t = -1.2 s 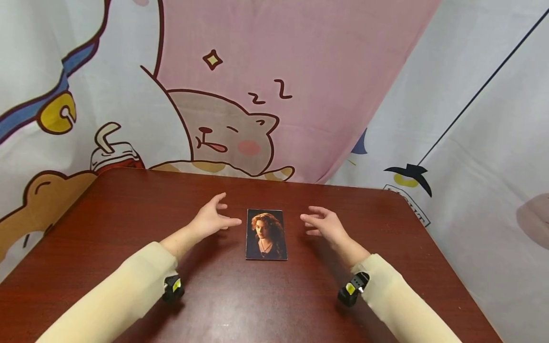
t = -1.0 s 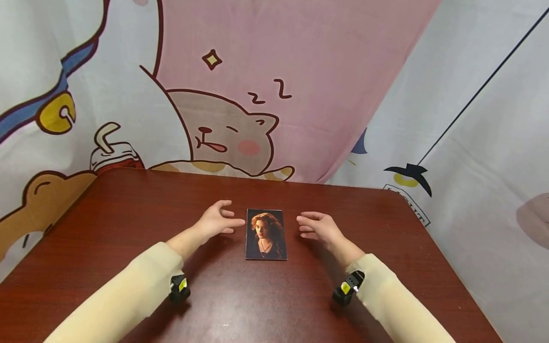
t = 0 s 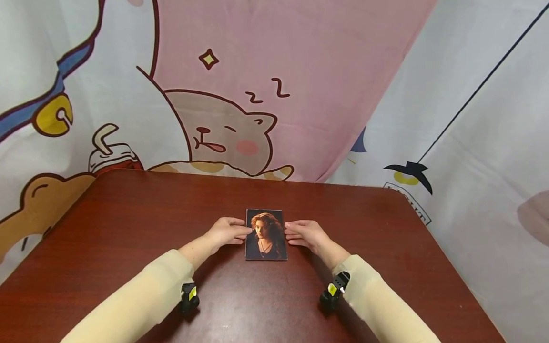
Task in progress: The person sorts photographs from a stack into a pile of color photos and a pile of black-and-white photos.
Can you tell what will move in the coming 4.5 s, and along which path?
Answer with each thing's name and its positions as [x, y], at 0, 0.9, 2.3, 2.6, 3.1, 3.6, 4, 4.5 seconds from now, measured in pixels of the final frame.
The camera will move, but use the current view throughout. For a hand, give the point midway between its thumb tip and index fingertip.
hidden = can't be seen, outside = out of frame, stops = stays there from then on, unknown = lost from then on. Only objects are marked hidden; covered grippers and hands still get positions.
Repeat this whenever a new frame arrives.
color portrait photo of a red-haired woman: [266, 234] [267, 234] [266, 220] [258, 220] [243, 218] [229, 219] [223, 223] [217, 225]
left hand: [253, 227] [253, 225] [253, 216] [246, 215] [231, 212] [218, 214] [211, 217] [205, 221]
right hand: [291, 226] [294, 219] [286, 219] [280, 218] [266, 215] [252, 218] [245, 221] [241, 225]

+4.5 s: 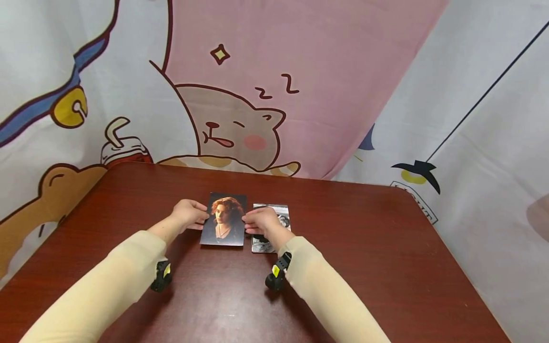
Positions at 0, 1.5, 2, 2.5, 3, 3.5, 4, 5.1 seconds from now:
black-and-white photo of two dark-haired people: [272, 228] [272, 228] [272, 228] [273, 228] [273, 226] [276, 222] [278, 221] [291, 219]
left hand: [214, 214] [249, 212] [259, 218] [261, 220] [260, 217] [264, 214] [266, 214] [279, 213]
right hand: [248, 219] [284, 212] [295, 217] [296, 221] [297, 216] [295, 216] [296, 215] [309, 214]

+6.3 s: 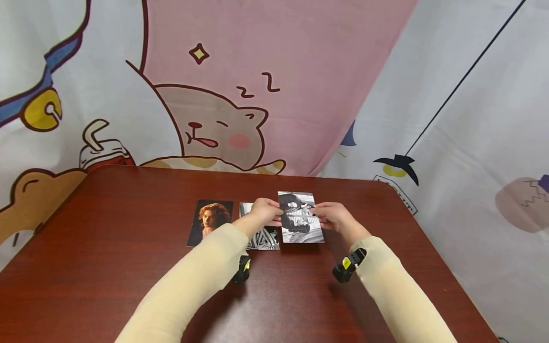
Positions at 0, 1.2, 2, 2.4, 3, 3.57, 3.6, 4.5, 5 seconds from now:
black-and-white photo of two dark-haired people: [300, 216] [306, 223] [306, 228] stops
left hand: [288, 210] [294, 218] [288, 210] [266, 208] [246, 212] [246, 216] [246, 217] [245, 215] [246, 211]
right hand: [317, 211] [324, 218] [328, 218] [316, 215] [298, 214] [284, 216] [284, 216] [285, 212] [285, 211]

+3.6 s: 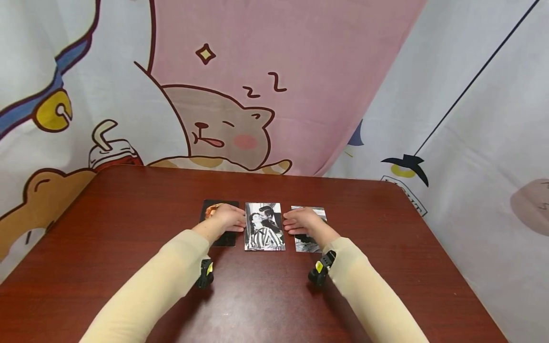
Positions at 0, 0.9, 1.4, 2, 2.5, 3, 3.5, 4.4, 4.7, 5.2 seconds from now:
black-and-white photo of a couple with striped clothing: [264, 226] [265, 225] [266, 222] [269, 220] [271, 219] [279, 218] [289, 218] [307, 218] [312, 221] [314, 224]
left hand: [252, 217] [251, 215] [252, 212] [257, 212] [260, 212] [267, 211] [278, 211] [295, 212] [300, 215] [302, 218]
right hand: [290, 216] [291, 212] [291, 211] [290, 213] [293, 212] [299, 212] [309, 212] [325, 213] [329, 215] [333, 219]

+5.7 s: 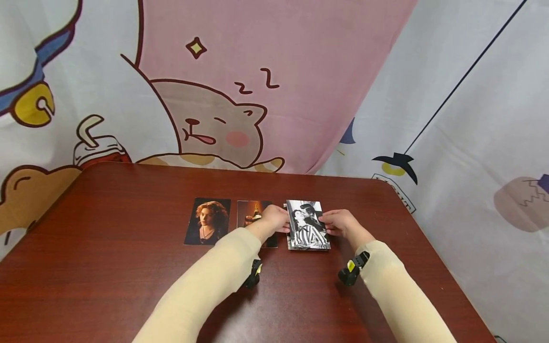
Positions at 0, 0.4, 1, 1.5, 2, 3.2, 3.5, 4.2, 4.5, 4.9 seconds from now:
left hand: [294, 218] [294, 218] [278, 209] [246, 206] [239, 210] [241, 209] [246, 208] [251, 207] [251, 207] [244, 205]
right hand: [326, 219] [326, 219] [322, 217] [301, 214] [287, 215] [285, 211] [283, 212] [282, 210] [282, 210] [276, 209]

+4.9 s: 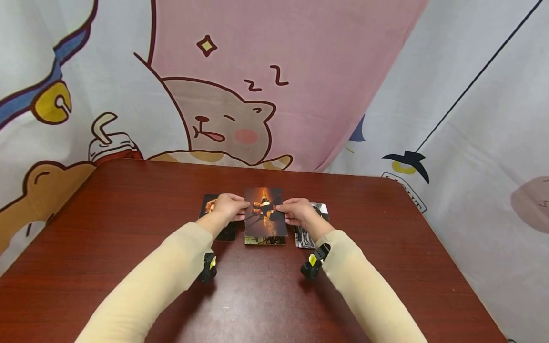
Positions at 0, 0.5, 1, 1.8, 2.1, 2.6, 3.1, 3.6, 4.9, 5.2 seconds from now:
color photo of a couple at sunset: [265, 212] [250, 210] [239, 210] [225, 212] [220, 214] stops
left hand: [253, 202] [238, 201] [226, 201] [214, 203] [211, 203] [210, 199] [232, 200] [247, 206] [252, 208] [251, 208]
right hand: [284, 207] [272, 206] [261, 206] [249, 210] [246, 210] [251, 207] [270, 204] [285, 205] [291, 205] [291, 204]

